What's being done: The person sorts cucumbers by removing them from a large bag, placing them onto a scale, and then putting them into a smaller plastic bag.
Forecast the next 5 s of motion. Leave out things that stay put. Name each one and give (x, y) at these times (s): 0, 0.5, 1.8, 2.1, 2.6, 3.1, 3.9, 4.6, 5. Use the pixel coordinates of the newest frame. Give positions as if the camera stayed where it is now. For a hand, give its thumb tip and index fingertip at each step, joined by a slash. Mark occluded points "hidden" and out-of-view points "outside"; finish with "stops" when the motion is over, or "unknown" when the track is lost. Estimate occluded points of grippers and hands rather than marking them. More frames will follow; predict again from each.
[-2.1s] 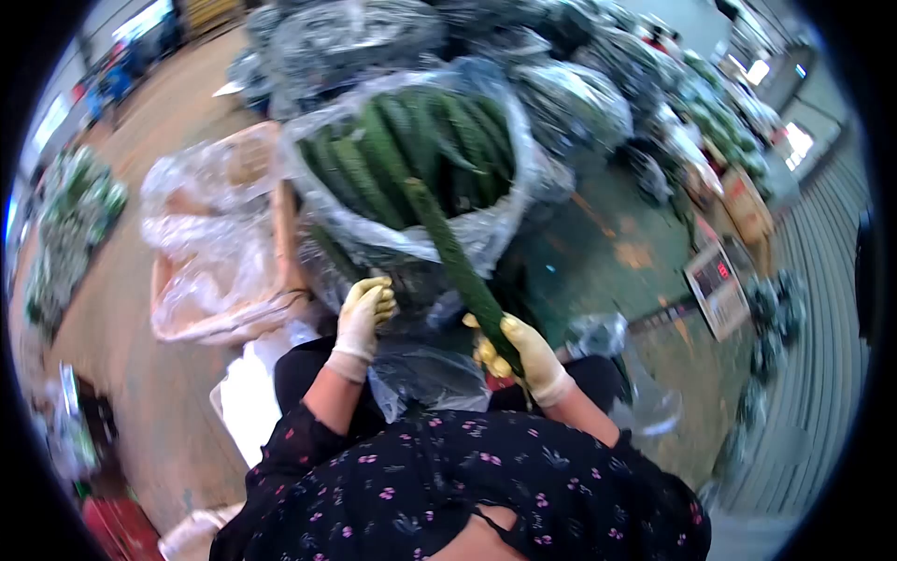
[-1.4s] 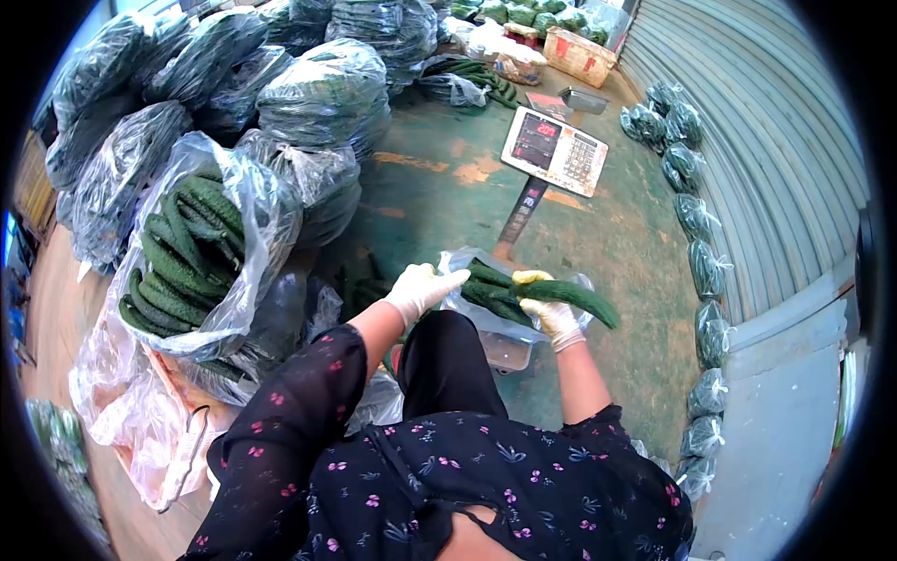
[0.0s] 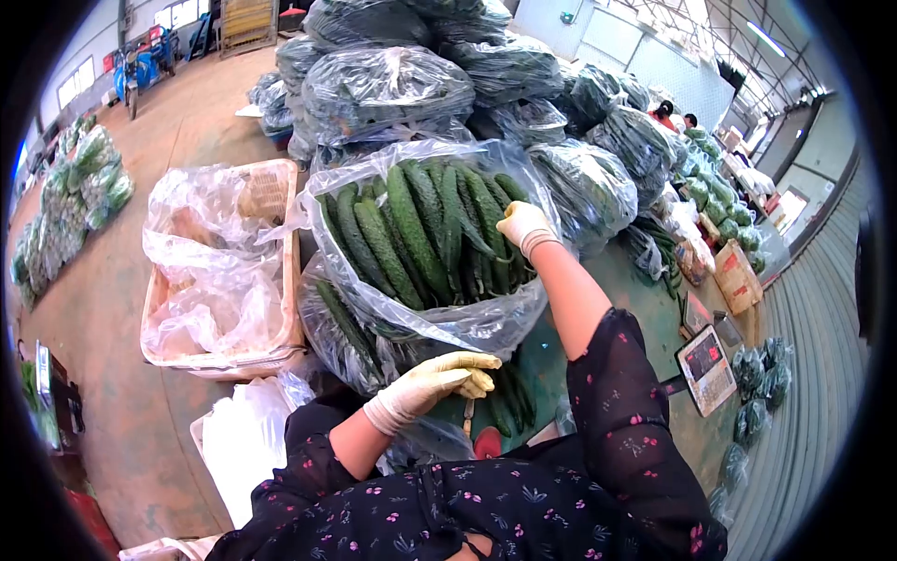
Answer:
green cucumber: (502, 201) (491, 195) (207, 282) hidden hidden hidden hidden hidden hidden
blemished cucumber with yellow scars: hidden hidden hidden hidden hidden hidden (526, 263) (447, 404) (421, 403)
thick green cucumber: hidden hidden hidden hidden hidden (510, 206) (540, 243) (469, 391) (459, 401)
left hand: (468, 369)/(491, 359) (383, 314)/(418, 300) (169, 281)/(177, 274) (324, 323)/(327, 311) (423, 346)/(437, 342) (425, 347)/(438, 345) (423, 353)/(439, 346) (436, 376)/(444, 357) (389, 361)/(418, 354)
right hand: (501, 220)/(507, 210) (490, 204)/(507, 188) (425, 401)/(415, 357) (493, 272)/(492, 253) (518, 241)/(529, 210) (486, 236)/(508, 216) (566, 272)/(516, 271) (494, 446)/(457, 416) (481, 442)/(443, 424)

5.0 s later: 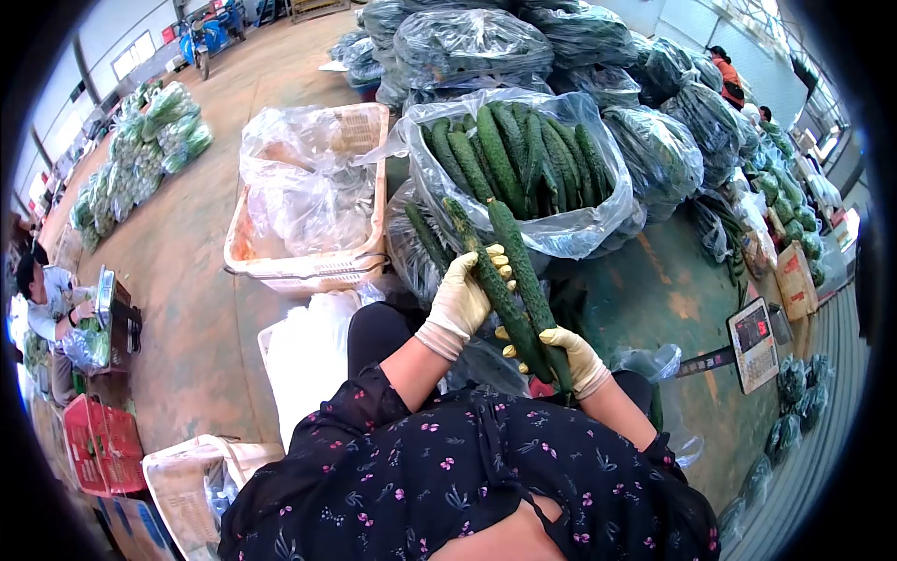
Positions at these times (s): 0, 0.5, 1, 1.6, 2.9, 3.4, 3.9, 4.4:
blemished cucumber with yellow scars: (496, 289) (470, 290) (438, 294) (472, 282) (489, 292) (566, 278) (616, 310) (538, 306)
thick green cucumber: (530, 292) (499, 269) (456, 254) (510, 275) (528, 286) (773, 358) (660, 416) hidden
small clear plastic bag of cucumbers: (656, 390) (656, 390) (656, 390) (656, 390) (656, 390) (656, 390) (656, 390) (702, 401)
left hand: (474, 247)/(499, 246) (446, 235)/(479, 243) (378, 232)/(431, 245) (410, 235)/(467, 228) (505, 279)/(519, 278) (588, 308)/(595, 287) (620, 335)/(628, 318) (549, 321)/(550, 309)
right hand: (545, 331)/(512, 316) (514, 340)/(500, 305) (480, 340)/(465, 303) (526, 328)/(492, 309) (546, 336)/(517, 316) (725, 404)/(728, 368) (657, 433)/(665, 421) (649, 416)/(648, 416)

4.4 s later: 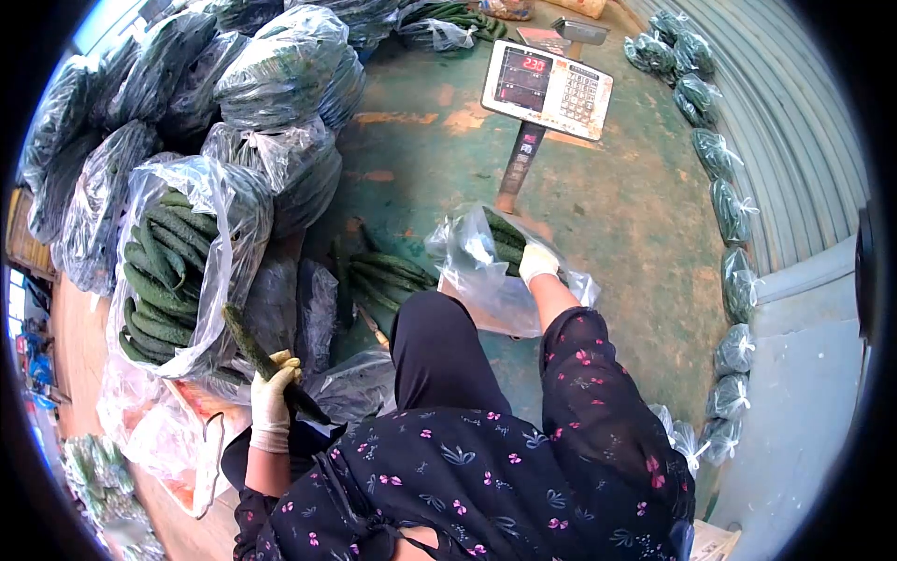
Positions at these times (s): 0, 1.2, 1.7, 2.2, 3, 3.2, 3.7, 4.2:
blemished cucumber with yellow scars: (269, 367) (262, 356) (145, 354) hidden hidden hidden hidden hidden
small clear plastic bag of cucumbers: (499, 269) (211, 406) (175, 457) (503, 280) (516, 247) (503, 256) (518, 287) (502, 294)
left hand: (289, 365)/(286, 349) (278, 378)/(277, 363) (132, 357)/(140, 348) (459, 268)/(438, 260) (414, 216)/(424, 229) (426, 232)/(437, 240) (441, 248)/(445, 233) (426, 240)/(429, 244)
right hand: (526, 256)/(527, 253) (505, 263)/(513, 213) (462, 279)/(443, 242) (447, 300)/(424, 274) (590, 259)/(590, 254) (606, 269)/(601, 242) (578, 285)/(592, 262) (594, 257)/(591, 237)

